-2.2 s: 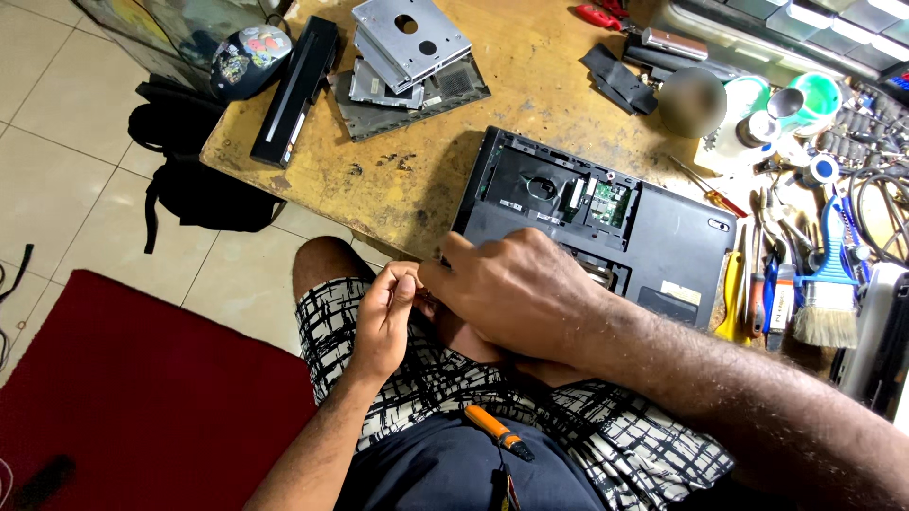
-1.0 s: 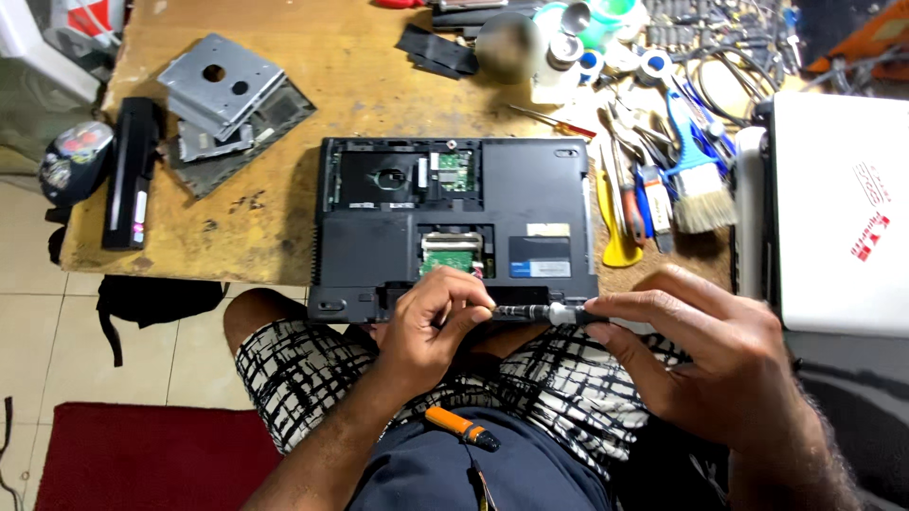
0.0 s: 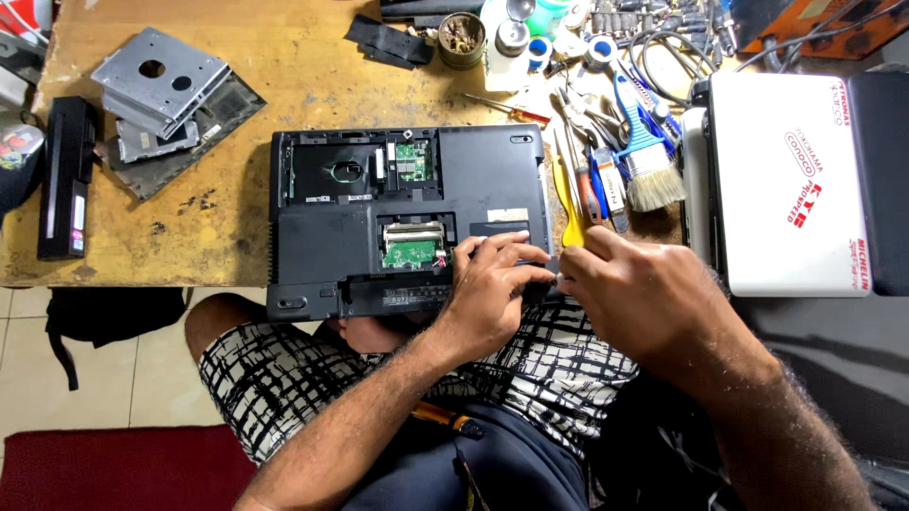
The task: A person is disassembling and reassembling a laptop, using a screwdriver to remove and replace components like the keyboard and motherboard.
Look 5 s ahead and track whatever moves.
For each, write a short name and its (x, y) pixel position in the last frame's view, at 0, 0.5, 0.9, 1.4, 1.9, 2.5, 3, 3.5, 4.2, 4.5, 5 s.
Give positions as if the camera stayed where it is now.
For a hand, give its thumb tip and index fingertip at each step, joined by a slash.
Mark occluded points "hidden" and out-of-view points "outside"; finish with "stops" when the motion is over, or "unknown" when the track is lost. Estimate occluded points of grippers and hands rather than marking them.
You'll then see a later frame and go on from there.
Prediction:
silver and black precision screwdriver: (565, 280) (557, 286) (550, 290) (564, 290) (567, 280) (578, 283) (583, 278) (568, 282) (604, 261) (615, 256) (598, 256)
left hand: (512, 297)/(551, 281) (588, 292)/(565, 235) (562, 291)/(572, 267) (235, 277)/(218, 258) (376, 311)/(403, 319) (438, 305)/(459, 314) (495, 305)/(504, 308) (493, 301)/(507, 313) (232, 283)/(258, 280) (135, 246)/(135, 237) (126, 239)/(134, 239)
right hand: (562, 284)/(572, 272) (566, 279)/(548, 237) (570, 279)/(536, 256) (559, 277)/(578, 275) (560, 300)/(541, 249) (574, 296)/(567, 242) (577, 289)/(570, 240) (560, 274)/(570, 262) (575, 269)/(592, 232) (591, 278)/(599, 219) (586, 270)/(584, 216)

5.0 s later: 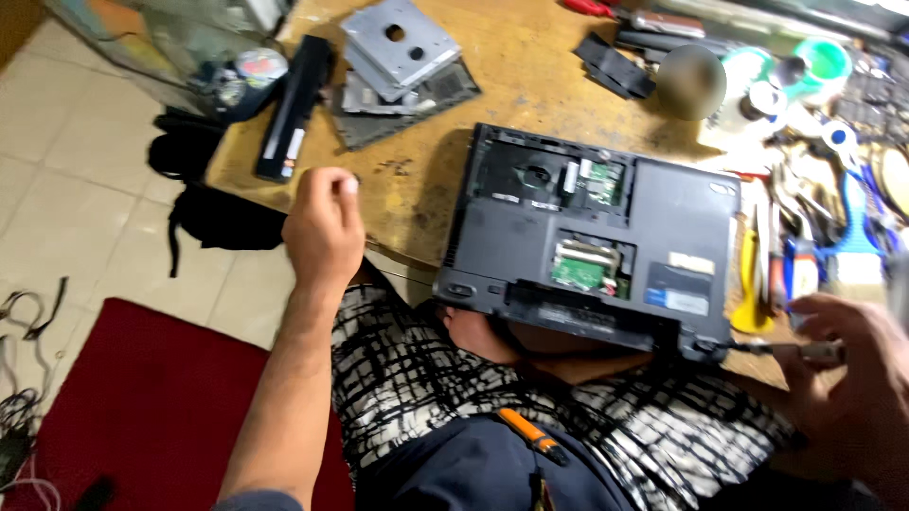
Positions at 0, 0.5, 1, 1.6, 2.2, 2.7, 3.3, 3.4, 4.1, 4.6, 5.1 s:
silver and black precision screwdriver: (800, 351) (810, 362) (806, 355) (806, 398) (755, 350) (724, 332) (718, 332) (713, 332) (727, 331) (726, 327) (743, 315)
left hand: (346, 181)/(346, 182) (583, 339)/(578, 364) (657, 373)/(649, 369) (668, 360)/(665, 360) (649, 362)/(654, 375) (648, 363)/(657, 376) (574, 371)/(583, 372) (487, 308)/(499, 313) (355, 172)/(353, 173) (402, 209)/(417, 216) (631, 334)/(628, 336)
right hand: (775, 359)/(798, 304) (782, 365)/(813, 327) (794, 365)/(814, 321) (798, 412)/(873, 418) (743, 359)/(775, 343) (726, 343)/(732, 328) (719, 333)/(729, 317) (710, 333)/(718, 305) (718, 355)/(698, 291) (712, 341)/(706, 287) (722, 339)/(740, 305)

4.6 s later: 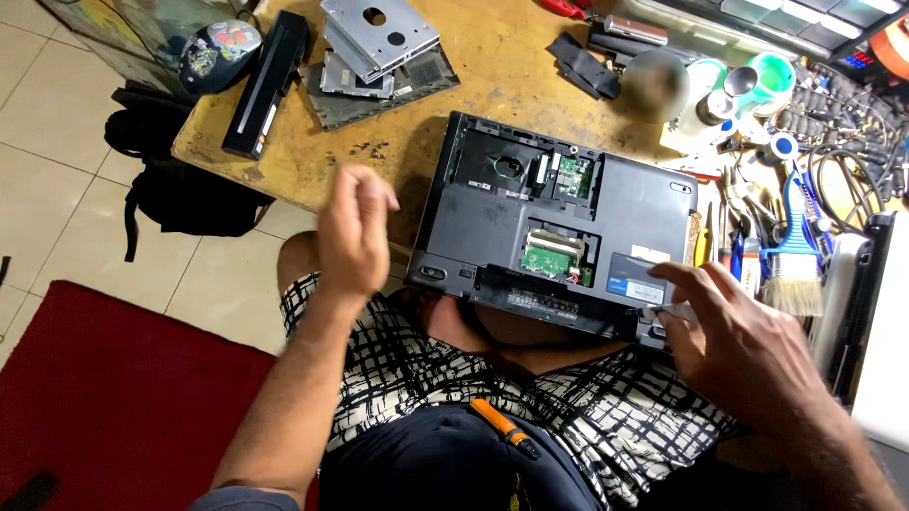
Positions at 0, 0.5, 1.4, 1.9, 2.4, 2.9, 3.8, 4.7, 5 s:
silver and black precision screwdriver: (673, 311) (688, 300) (687, 344) (628, 299) (593, 289) (579, 287) (589, 291) (625, 326) (621, 320)
left hand: (373, 184)/(388, 194) (586, 314)/(585, 317) (588, 318)/(585, 326) (542, 320)/(557, 340) (535, 310)/(543, 348) (536, 351)/(539, 369) (466, 306)/(480, 302) (547, 334)/(553, 335) (537, 329)/(551, 344)
right hand: (660, 325)/(657, 274) (669, 322)/(685, 290) (676, 354)/(729, 344) (615, 304)/(635, 290) (582, 296)/(588, 280) (572, 283)/(581, 282) (590, 300)/(573, 282) (628, 334)/(624, 329) (620, 326)/(620, 317)

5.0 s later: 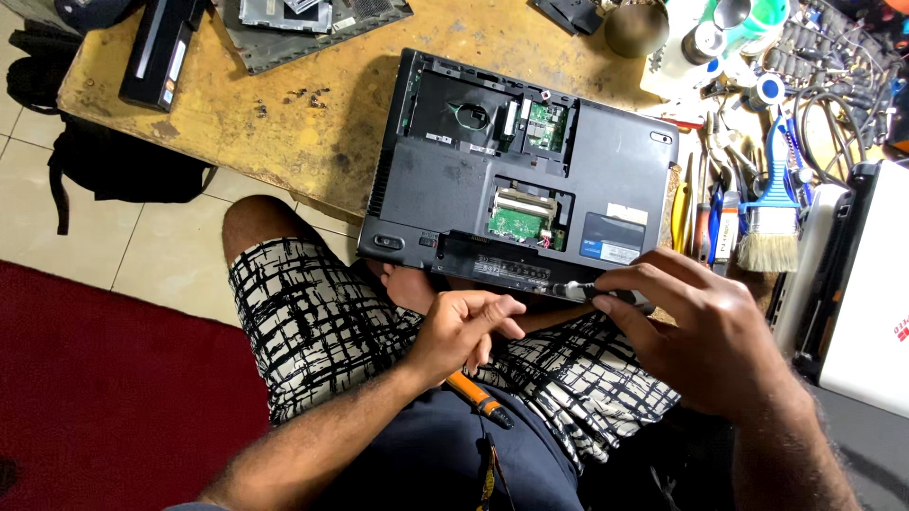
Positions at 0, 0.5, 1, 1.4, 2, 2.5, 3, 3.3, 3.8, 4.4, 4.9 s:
silver and black precision screwdriver: (599, 292) (558, 290) (549, 288) (553, 289) (557, 289) (559, 289) (557, 287) (559, 286) (561, 285) (592, 323) (590, 321)
left hand: (508, 302)/(524, 315) (502, 286)/(518, 312) (499, 292)/(514, 316) (416, 284)/(427, 273) (277, 107)/(251, 99) (221, 87)/(230, 90) (476, 292)/(477, 299) (501, 303)/(504, 303) (504, 304)/(504, 302) (504, 314)/(509, 314) (504, 316)/(508, 314)
right hand: (598, 299)/(598, 289) (590, 297)/(562, 293) (560, 301)/(552, 281) (550, 302)/(536, 261) (548, 302)/(538, 259) (554, 295)/(543, 254) (542, 290)/(549, 270) (547, 297)/(531, 240) (553, 292)/(538, 245) (588, 323)/(597, 319) (579, 321)/(590, 315)

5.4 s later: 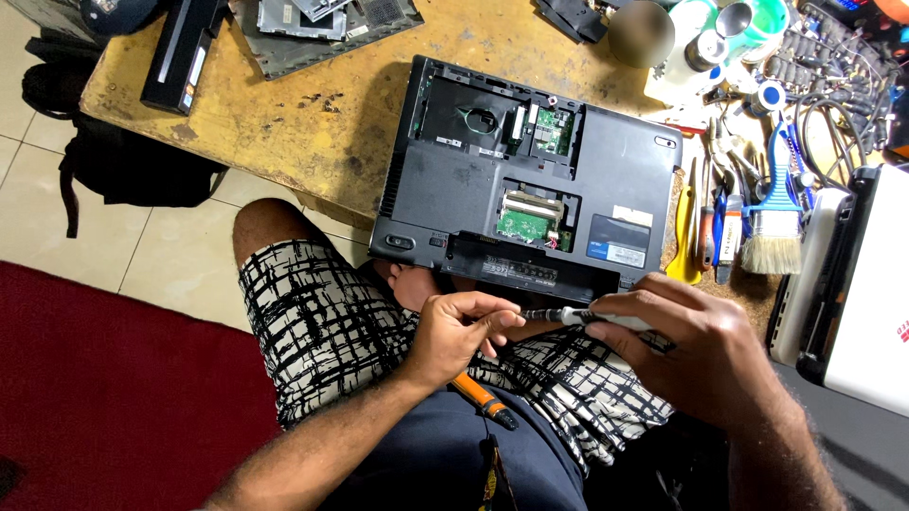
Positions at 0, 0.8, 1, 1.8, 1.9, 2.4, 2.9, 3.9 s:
silver and black precision screwdriver: (596, 317) (566, 262) (562, 263) (568, 260) (560, 262) (565, 269) (570, 275) (669, 319)
left hand: (515, 318)/(518, 311) (501, 291)/(511, 317) (497, 288)/(509, 309) (513, 360)/(516, 358) (486, 348)/(487, 338) (280, 149)/(263, 129) (278, 126)/(278, 136) (555, 296)/(555, 303)
right hand: (589, 327)/(594, 316) (594, 270)/(563, 266) (586, 277)/(559, 265) (563, 276)/(546, 232) (553, 267)/(557, 255) (552, 283)/(552, 249) (553, 296)/(540, 222) (664, 329)/(725, 316)

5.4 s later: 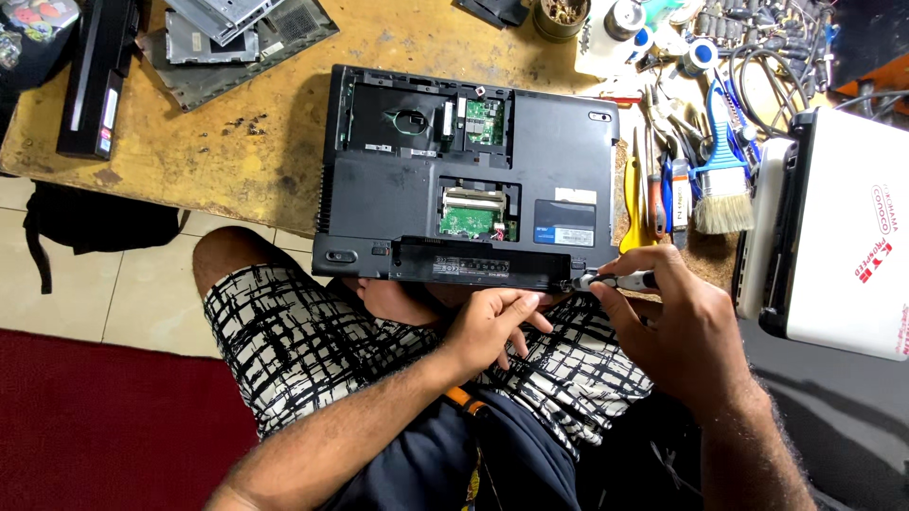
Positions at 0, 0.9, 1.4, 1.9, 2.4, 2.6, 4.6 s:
silver and black precision screwdriver: (618, 281) (592, 280) (597, 280) (598, 279) (608, 276) (618, 203) (578, 179)
left hand: (536, 298)/(549, 300) (543, 293)/(558, 308) (544, 292)/(559, 315) (545, 291)/(557, 314) (542, 306)/(556, 306) (520, 310)/(541, 301) (372, 172)/(375, 158)
right hand: (599, 291)/(616, 272) (587, 272)/(590, 258) (588, 281)/(585, 254) (584, 281)/(582, 243) (590, 278)/(590, 249) (607, 202)/(623, 196) unknown

